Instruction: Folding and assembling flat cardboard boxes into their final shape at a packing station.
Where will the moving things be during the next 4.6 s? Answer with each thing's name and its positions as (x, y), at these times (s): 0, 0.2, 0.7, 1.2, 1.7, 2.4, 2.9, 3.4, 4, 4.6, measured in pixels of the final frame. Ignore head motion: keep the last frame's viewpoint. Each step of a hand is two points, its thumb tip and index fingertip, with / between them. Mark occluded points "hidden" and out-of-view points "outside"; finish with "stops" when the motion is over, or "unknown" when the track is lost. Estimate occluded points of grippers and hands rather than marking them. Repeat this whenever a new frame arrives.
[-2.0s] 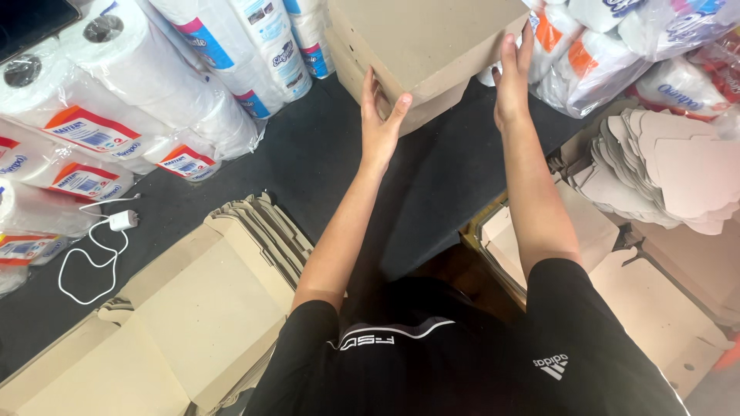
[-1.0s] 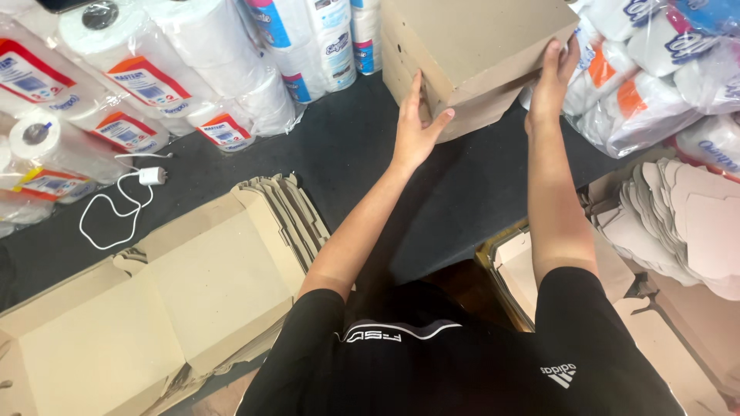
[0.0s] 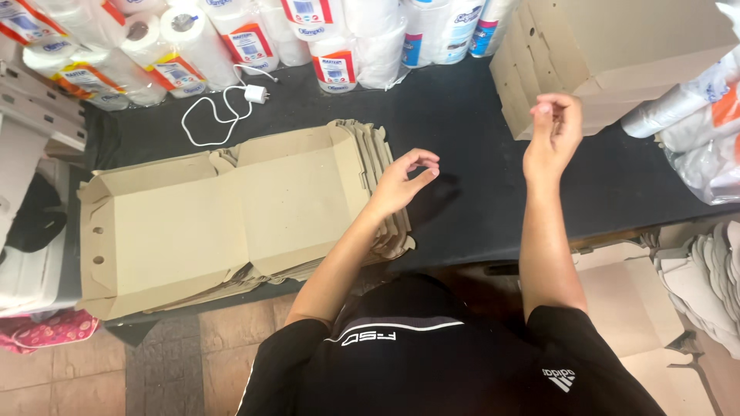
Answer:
foldable brown cardboard box with vent holes: (231, 220) (231, 220) (231, 220) (238, 213) (239, 213) (234, 215) (236, 217) (236, 216) (237, 218) (247, 221)
left hand: (437, 172)/(438, 159) (404, 194)/(405, 182) (343, 262)/(349, 231) (337, 244)/(338, 238) (330, 231)/(330, 229) (330, 240)/(335, 237) (327, 242)/(333, 240) (332, 248)/(336, 244) (331, 256)/(334, 247) (338, 275)/(342, 269)
right hand: (548, 100)/(540, 100) (489, 117)/(481, 122) (399, 170)/(392, 177) (380, 198)/(375, 204) (380, 209)/(382, 192) (361, 214)/(370, 194) (345, 234)/(365, 202) (341, 243)/(360, 205) (342, 243)/(360, 208) (351, 206)/(365, 180)

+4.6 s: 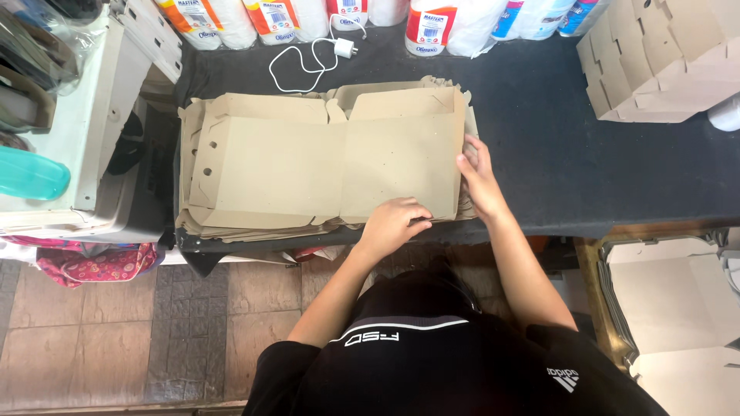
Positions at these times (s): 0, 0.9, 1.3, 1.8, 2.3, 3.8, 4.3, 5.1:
foldable brown cardboard box with vent holes: (338, 164) (339, 128) (332, 131) (330, 140) (325, 145) (323, 154) (323, 151) (328, 156)
left hand: (428, 223)/(430, 219) (428, 215)/(430, 193) (420, 178)/(418, 164) (410, 144)/(395, 100) (419, 168)/(400, 120) (424, 167)/(401, 127) (422, 166)/(400, 124) (445, 168)/(421, 121)
right hand: (458, 152)/(465, 133) (484, 131)/(496, 87) (475, 147)/(480, 119) (480, 161)/(483, 136) (482, 158)/(481, 131) (476, 152)/(497, 117) (481, 156)/(492, 117) (476, 145)/(457, 126)

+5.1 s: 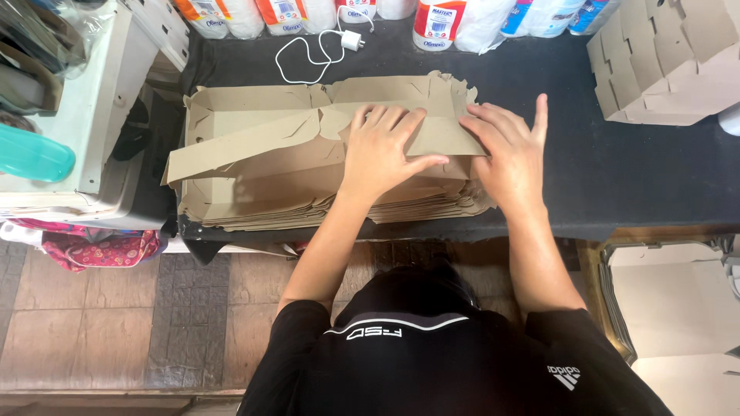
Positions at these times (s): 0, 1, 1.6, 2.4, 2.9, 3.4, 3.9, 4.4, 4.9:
foldable brown cardboard box with vent holes: (330, 144) (367, 135) (379, 159) (379, 151) (380, 150) (386, 144) stops
left hand: (447, 160)/(425, 112) (303, 128)/(310, 105) (326, 150)/(332, 128) (334, 154)/(325, 123) (342, 151)/(331, 123) (355, 145)/(342, 120) (363, 140)/(346, 120) (351, 145)/(330, 120) (288, 173)/(261, 143)
right hand: (479, 138)/(460, 118) (440, 144)/(448, 106) (396, 132)/(380, 119) (393, 134)/(369, 118) (384, 136)/(373, 115) (386, 129)/(378, 111) (387, 123)/(385, 108) (392, 119)/(385, 105) (349, 147)/(337, 114)

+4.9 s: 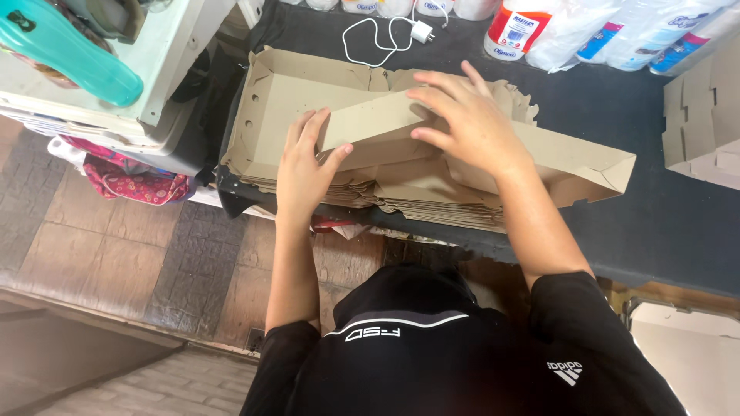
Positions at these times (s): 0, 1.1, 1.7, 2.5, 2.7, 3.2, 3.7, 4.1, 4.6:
foldable brown cardboard box with vent holes: (457, 139) (489, 132) (510, 138) (517, 143) (513, 141) (517, 140) (512, 139) (508, 135) (504, 126)
left hand: (347, 145)/(326, 110) (373, 177)/(352, 133) (387, 184)/(375, 152) (409, 191)/(381, 149) (415, 197)/(390, 148) (422, 194)/(394, 152) (419, 192)/(393, 151) (421, 184)/(397, 134) (440, 151)/(408, 97)
right hand: (413, 132)/(410, 97) (374, 137)/(358, 128) (428, 132)/(394, 127) (439, 151)/(415, 148) (426, 153)/(412, 142) (421, 167)/(399, 121) (416, 165)/(397, 120) (430, 155)/(420, 106) (429, 203)/(432, 190)

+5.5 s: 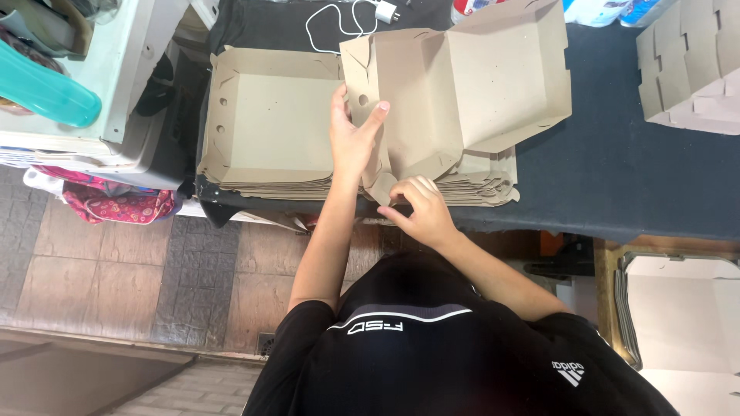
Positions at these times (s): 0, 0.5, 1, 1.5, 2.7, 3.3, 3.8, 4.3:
foldable brown cardboard box with vent holes: (453, 102) (454, 110) (455, 108) (457, 106) (462, 109) (459, 108) (471, 121) (476, 114)
left hand: (386, 103)/(351, 81) (369, 109)/(347, 103) (355, 126)/(350, 126) (359, 131)/(352, 128) (403, 196)/(357, 160) (375, 182)/(349, 159) (361, 183)/(350, 163) (364, 180)/(352, 163)
right hand: (381, 205)/(392, 198) (382, 206)/(388, 190) (384, 202)/(380, 190) (381, 195)/(379, 185) (497, 167)/(504, 155) (494, 153)/(504, 145) (493, 149)/(506, 138) (473, 159)/(500, 138)

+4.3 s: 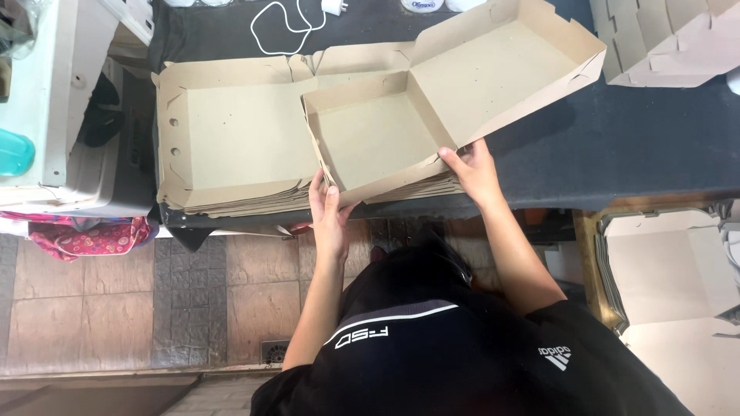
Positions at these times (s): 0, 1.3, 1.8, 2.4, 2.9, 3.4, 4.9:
foldable brown cardboard box with vent holes: (437, 104) (429, 111) (447, 85) (458, 87) (437, 92) (429, 90) (389, 133)
left hand: (332, 188)/(318, 170) (356, 193)/(320, 161) (416, 187)/(388, 134) (472, 152)/(457, 91) (451, 135)/(433, 82) (439, 128)/(433, 86) (381, 169)/(412, 124)
right hand: (442, 150)/(466, 123) (493, 134)/(514, 118) (481, 158)/(521, 116) (467, 177)/(510, 128) (458, 183)/(484, 137) (452, 185)/(475, 140) (425, 179)/(447, 139)

